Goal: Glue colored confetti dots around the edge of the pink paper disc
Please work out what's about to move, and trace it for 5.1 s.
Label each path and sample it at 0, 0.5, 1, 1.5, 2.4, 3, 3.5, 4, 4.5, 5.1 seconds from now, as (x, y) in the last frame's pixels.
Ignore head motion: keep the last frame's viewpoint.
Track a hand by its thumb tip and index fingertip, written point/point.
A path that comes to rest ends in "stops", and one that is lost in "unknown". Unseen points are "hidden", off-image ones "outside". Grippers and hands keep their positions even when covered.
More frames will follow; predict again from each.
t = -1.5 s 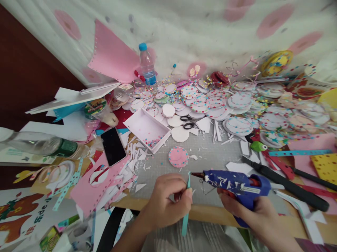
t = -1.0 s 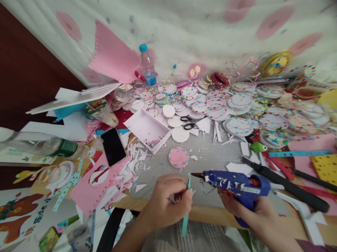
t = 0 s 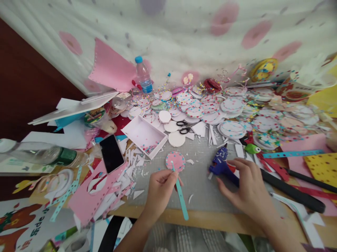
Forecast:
teal tweezers: (180, 192) (193, 173) (200, 172) (203, 162) (199, 164) (200, 165) (200, 166) (210, 165) (218, 161) (192, 155)
left hand: (177, 171)/(181, 188) (189, 155)/(184, 171) (192, 154)/(187, 169) (181, 166)/(178, 147) (180, 164)/(177, 152) (181, 164)/(178, 153) (181, 164)/(179, 154) (182, 164)/(179, 155) (172, 164)/(167, 149) (149, 156)/(156, 152)
right hand: (217, 178)/(223, 163) (191, 167)/(190, 175) (194, 166)/(196, 175) (196, 157)/(204, 158) (193, 159)/(201, 161) (193, 161)/(201, 163) (193, 162)/(201, 164) (203, 157)/(213, 162) (215, 155)/(215, 153) (179, 157)/(179, 155)

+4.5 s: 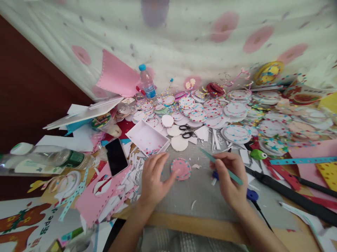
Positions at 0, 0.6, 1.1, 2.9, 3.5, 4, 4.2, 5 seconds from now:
blue hot glue gun: (251, 194) (251, 194) (251, 194) (251, 194) (225, 171) (246, 178) (239, 181) (225, 185)
teal tweezers: (221, 167) (193, 160) (166, 171) (202, 194) (171, 194) (169, 189) (182, 182) (186, 181)
left hand: (175, 169)/(170, 153) (153, 160)/(159, 156) (124, 177)/(128, 171) (191, 178)/(200, 189) (170, 173)/(173, 187) (171, 175)/(173, 187) (183, 182)/(184, 193) (186, 183)/(187, 194)
right hand: (218, 161)/(218, 158) (181, 162)/(181, 160) (167, 171)/(164, 174) unknown

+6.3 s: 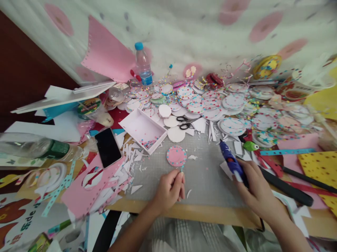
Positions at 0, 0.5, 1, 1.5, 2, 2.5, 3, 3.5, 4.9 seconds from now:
teal tweezers: (182, 173) (188, 191) (203, 159) (211, 146) (202, 149) stops
left hand: (182, 173)/(183, 185) (186, 165)/(189, 177) (187, 140)/(187, 155) (185, 160)/(182, 140) (184, 160)/(179, 146) stops
right hand: (232, 175)/(231, 162) (199, 189)/(194, 187) (197, 156)/(202, 167) (207, 143)/(214, 146) (199, 147)/(204, 149) (197, 149)/(203, 151) stops

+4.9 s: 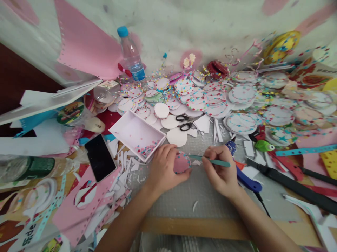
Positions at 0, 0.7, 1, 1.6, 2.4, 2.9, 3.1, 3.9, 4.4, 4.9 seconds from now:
teal tweezers: (209, 160) (207, 161) (207, 162) (206, 162) (216, 157) (212, 155) (178, 151) (156, 155) (174, 142) (215, 154)
shallow white confetti box: (137, 135) (137, 135) (137, 135) (137, 135) (137, 135) (140, 135) (147, 138) (145, 136) stops
left hand: (188, 168)/(182, 153) (188, 169)/(182, 154) (188, 169)/(182, 154) (188, 169)/(182, 154) (194, 176)/(184, 152) (145, 167)/(152, 161) (150, 173)/(159, 166) (150, 173)/(158, 165) (145, 167)/(153, 160) (148, 168)/(157, 163)
right hand: (203, 160)/(211, 162) (202, 161)/(211, 164) (203, 161)/(210, 164) (202, 161)/(209, 164) (211, 156)/(215, 153) (208, 157)/(208, 154) (178, 154)/(181, 152) (159, 151)/(158, 157) (174, 140)/(181, 139) (211, 153)/(216, 153)

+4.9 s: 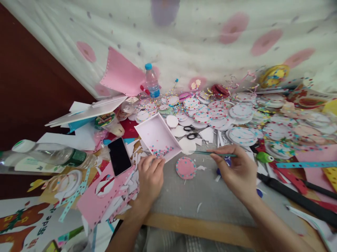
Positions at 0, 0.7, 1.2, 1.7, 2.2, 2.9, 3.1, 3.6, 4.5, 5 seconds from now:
teal tweezers: (215, 154) (170, 152) (172, 152) (204, 147) (224, 153) (217, 159) (219, 156) (214, 169) (214, 169) (230, 167)
pink paper disc with confetti dots: (186, 168) (186, 168) (186, 168) (186, 168) (186, 168) (186, 168) (186, 168) (186, 168) (189, 160) (188, 165)
left hand: (160, 165)/(168, 161) (163, 168)/(169, 163) (162, 167)/(168, 162) (157, 161)/(164, 156) (181, 152)/(185, 151) (189, 160)/(192, 158) (186, 155)/(189, 156) (169, 145)/(168, 165) (188, 162)/(189, 157) (190, 174)/(192, 153)
right hand: (212, 153)/(215, 153) (173, 151)/(173, 154) (175, 150)/(173, 153) (202, 145)/(207, 145) (222, 151)/(227, 153) (212, 160)/(217, 161) (217, 158)/(223, 159) (225, 174)/(223, 175) (222, 172)/(226, 176) (227, 168)/(234, 167)

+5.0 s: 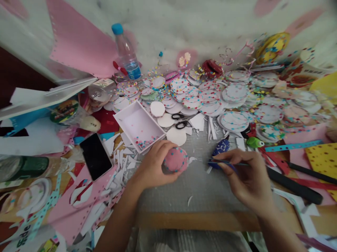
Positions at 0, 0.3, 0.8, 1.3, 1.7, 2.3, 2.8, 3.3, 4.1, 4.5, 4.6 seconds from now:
teal tweezers: (224, 163) (209, 153) (203, 160) (211, 165) (203, 167) (203, 172) (207, 172) (221, 173) (203, 169) (208, 170) (214, 174)
pink paper disc with confetti dots: (176, 160) (173, 167) (171, 166) (172, 165) (171, 165) (171, 165) (171, 165) (174, 165) (175, 168) stops
left hand: (179, 172)/(180, 149) (175, 177)/(179, 157) (172, 177)/(177, 155) (172, 178)/(177, 156) (183, 189)/(182, 150) (159, 147)/(158, 162) (154, 151)/(151, 173) (171, 162)/(173, 171) (196, 205)/(203, 201) (193, 193)/(193, 185) (194, 191)/(194, 185)
right hand: (220, 163)/(228, 163) (210, 158)/(211, 158) (203, 161)/(200, 158) (208, 165)/(206, 165) (208, 167)/(209, 170) (206, 172)/(208, 176) (208, 173)/(214, 178) (217, 173)/(231, 179) (206, 168)/(207, 172) (210, 170)/(217, 175) (214, 174)/(224, 179)

